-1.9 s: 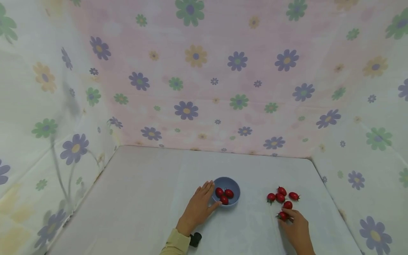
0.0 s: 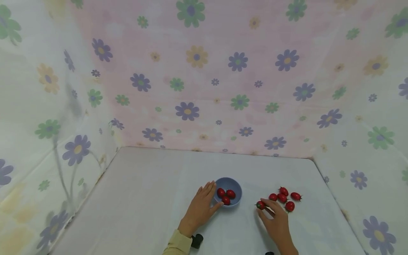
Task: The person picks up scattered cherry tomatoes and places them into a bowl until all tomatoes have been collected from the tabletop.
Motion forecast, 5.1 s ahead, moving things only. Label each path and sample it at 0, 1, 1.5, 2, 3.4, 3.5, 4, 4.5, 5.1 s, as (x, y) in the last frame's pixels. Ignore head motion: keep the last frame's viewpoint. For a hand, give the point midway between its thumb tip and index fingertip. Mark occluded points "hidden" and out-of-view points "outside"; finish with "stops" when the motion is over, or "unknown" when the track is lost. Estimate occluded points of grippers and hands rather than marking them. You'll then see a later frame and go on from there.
red cherry tomato: (261, 205) (243, 195) (238, 191) (233, 187) (227, 184) (227, 184) (226, 188) stops
right hand: (255, 204) (236, 195) (231, 191) (227, 186) (220, 184) (220, 184) (220, 185) (224, 185) (236, 192)

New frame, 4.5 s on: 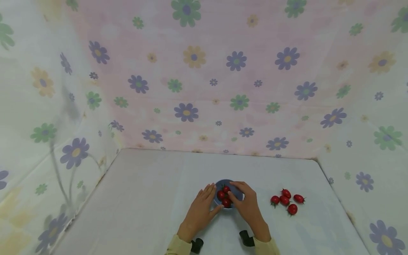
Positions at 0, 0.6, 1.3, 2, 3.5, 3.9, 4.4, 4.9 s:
red cherry tomato: (275, 200) (275, 200) (275, 200) (275, 200) (271, 196) (267, 195) (260, 191) (250, 189)
right hand: (224, 187) (236, 194) (259, 197) (267, 198) (264, 196) (260, 194) (253, 190) (244, 189)

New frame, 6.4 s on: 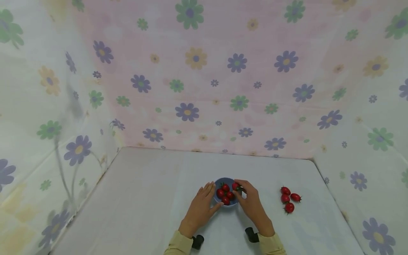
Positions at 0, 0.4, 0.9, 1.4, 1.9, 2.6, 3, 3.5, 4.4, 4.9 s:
right hand: (229, 186) (228, 186) (229, 186) (239, 191) (253, 201) (276, 205) (286, 205) (284, 205) (282, 207) (281, 209)

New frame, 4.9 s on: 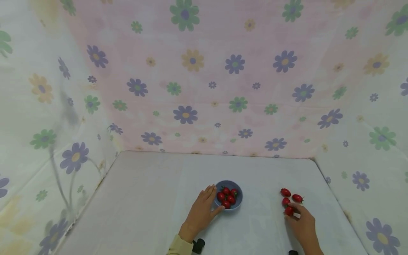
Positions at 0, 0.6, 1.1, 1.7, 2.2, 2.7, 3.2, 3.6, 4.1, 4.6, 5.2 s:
red cherry tomato: (289, 211) (281, 211) (270, 213) (254, 213) (244, 201) (239, 198) (235, 197) (233, 196) (231, 197) (231, 199) (232, 202)
right hand: (283, 211) (275, 210) (264, 212) (247, 212) (238, 201) (232, 198) (228, 196) stops

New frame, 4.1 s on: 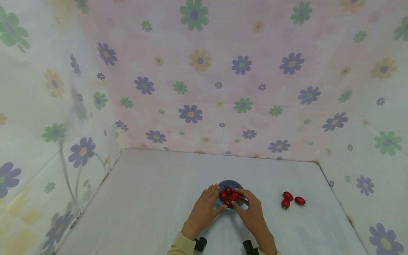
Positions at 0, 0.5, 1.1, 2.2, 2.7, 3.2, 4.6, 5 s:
right hand: (229, 196) (229, 197) (230, 197) (247, 199) (261, 199) (277, 200) (278, 203) (278, 204)

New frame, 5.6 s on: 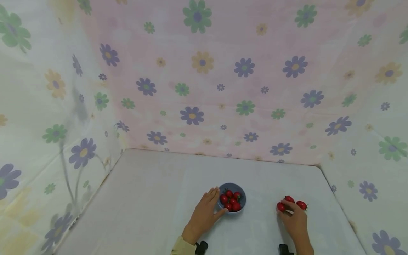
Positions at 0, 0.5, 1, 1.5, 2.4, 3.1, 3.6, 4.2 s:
red cherry tomato: (281, 207) (276, 206) (273, 205) (269, 205) (260, 204) (243, 198) (235, 195) (231, 194)
right hand: (275, 206) (270, 205) (267, 204) (264, 203) (253, 204) (237, 198) (230, 194) (226, 194)

